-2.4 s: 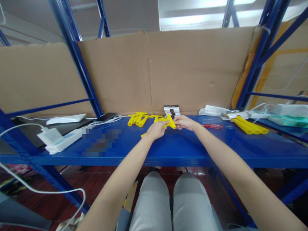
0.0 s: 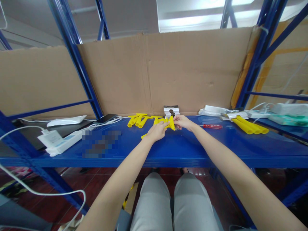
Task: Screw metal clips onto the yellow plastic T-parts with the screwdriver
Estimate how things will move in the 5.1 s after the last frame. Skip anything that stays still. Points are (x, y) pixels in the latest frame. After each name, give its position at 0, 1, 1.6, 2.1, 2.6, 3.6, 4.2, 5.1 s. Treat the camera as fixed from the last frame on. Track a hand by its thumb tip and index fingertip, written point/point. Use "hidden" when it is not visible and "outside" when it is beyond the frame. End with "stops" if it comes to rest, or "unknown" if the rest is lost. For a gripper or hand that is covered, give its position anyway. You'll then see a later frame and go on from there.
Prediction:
right hand: (172, 123)/(173, 122) (170, 122)/(172, 119) (170, 122)/(168, 117) (170, 122)/(168, 117) (170, 123)/(167, 118) (181, 119)/(178, 114) (179, 123)/(175, 122) (178, 125)/(176, 127)

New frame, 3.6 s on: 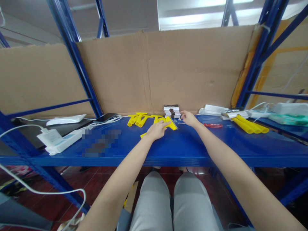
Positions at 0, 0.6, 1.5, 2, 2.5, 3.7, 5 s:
right hand: (182, 118)/(178, 113) (179, 123)/(175, 121) (178, 125)/(176, 126) (178, 125)/(176, 126) (173, 119)/(172, 122) (176, 122)/(169, 125) (171, 125)/(168, 120)

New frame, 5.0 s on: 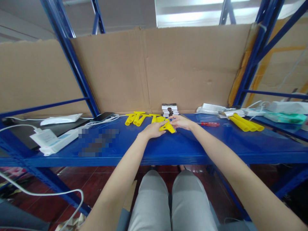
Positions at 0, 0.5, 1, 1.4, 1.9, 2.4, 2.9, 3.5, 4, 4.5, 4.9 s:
yellow plastic T-part: (165, 127) (165, 122) (153, 126) (155, 130) stops
left hand: (165, 132)/(168, 121) (164, 127)/(167, 116) (162, 118)/(157, 118) (162, 124)/(160, 122) (163, 122)/(161, 121) (163, 122)/(161, 121) stops
right hand: (169, 124)/(166, 119) (173, 116)/(172, 115) (185, 118)/(181, 117) (184, 120)/(180, 121) (184, 119)/(181, 120) (185, 120)/(180, 120) (184, 120)/(180, 120) (186, 121)/(182, 122) stops

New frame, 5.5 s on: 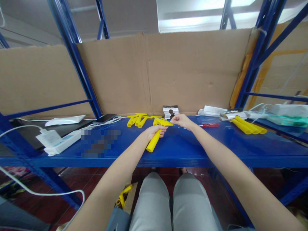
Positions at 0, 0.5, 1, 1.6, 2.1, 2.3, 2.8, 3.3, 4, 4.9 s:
left hand: (166, 129)/(166, 127) (166, 129)/(164, 127) (167, 128)/(164, 127) (167, 127)/(164, 126) (169, 125)/(165, 125) (167, 122)/(166, 123) (165, 124)/(165, 123) (166, 125)/(165, 124) (165, 125)/(165, 124) (162, 123)/(160, 122)

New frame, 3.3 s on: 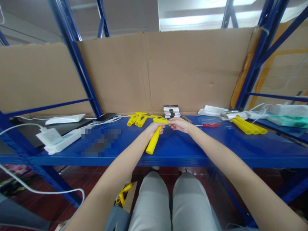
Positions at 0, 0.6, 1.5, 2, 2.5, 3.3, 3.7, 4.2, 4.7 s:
red-handled screwdriver: (205, 125) (205, 125) (204, 125) (204, 125) (197, 117) (192, 119) stops

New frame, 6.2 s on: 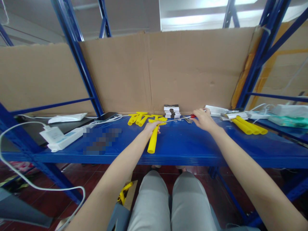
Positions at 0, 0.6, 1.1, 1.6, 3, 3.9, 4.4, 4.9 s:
yellow plastic T-part: (154, 135) (155, 134) (154, 133) (152, 132) (146, 123) stops
red-handled screwdriver: (191, 116) (190, 115) (189, 116) (189, 120) (185, 119) stops
left hand: (162, 122)/(161, 123) (161, 123)/(161, 123) (160, 124)/(160, 124) (158, 123)/(159, 124) (154, 113)/(156, 107) stops
right hand: (191, 117)/(190, 117) (192, 116)/(190, 117) (189, 117)/(189, 117) (189, 121)/(189, 119) (184, 121)/(185, 118) stops

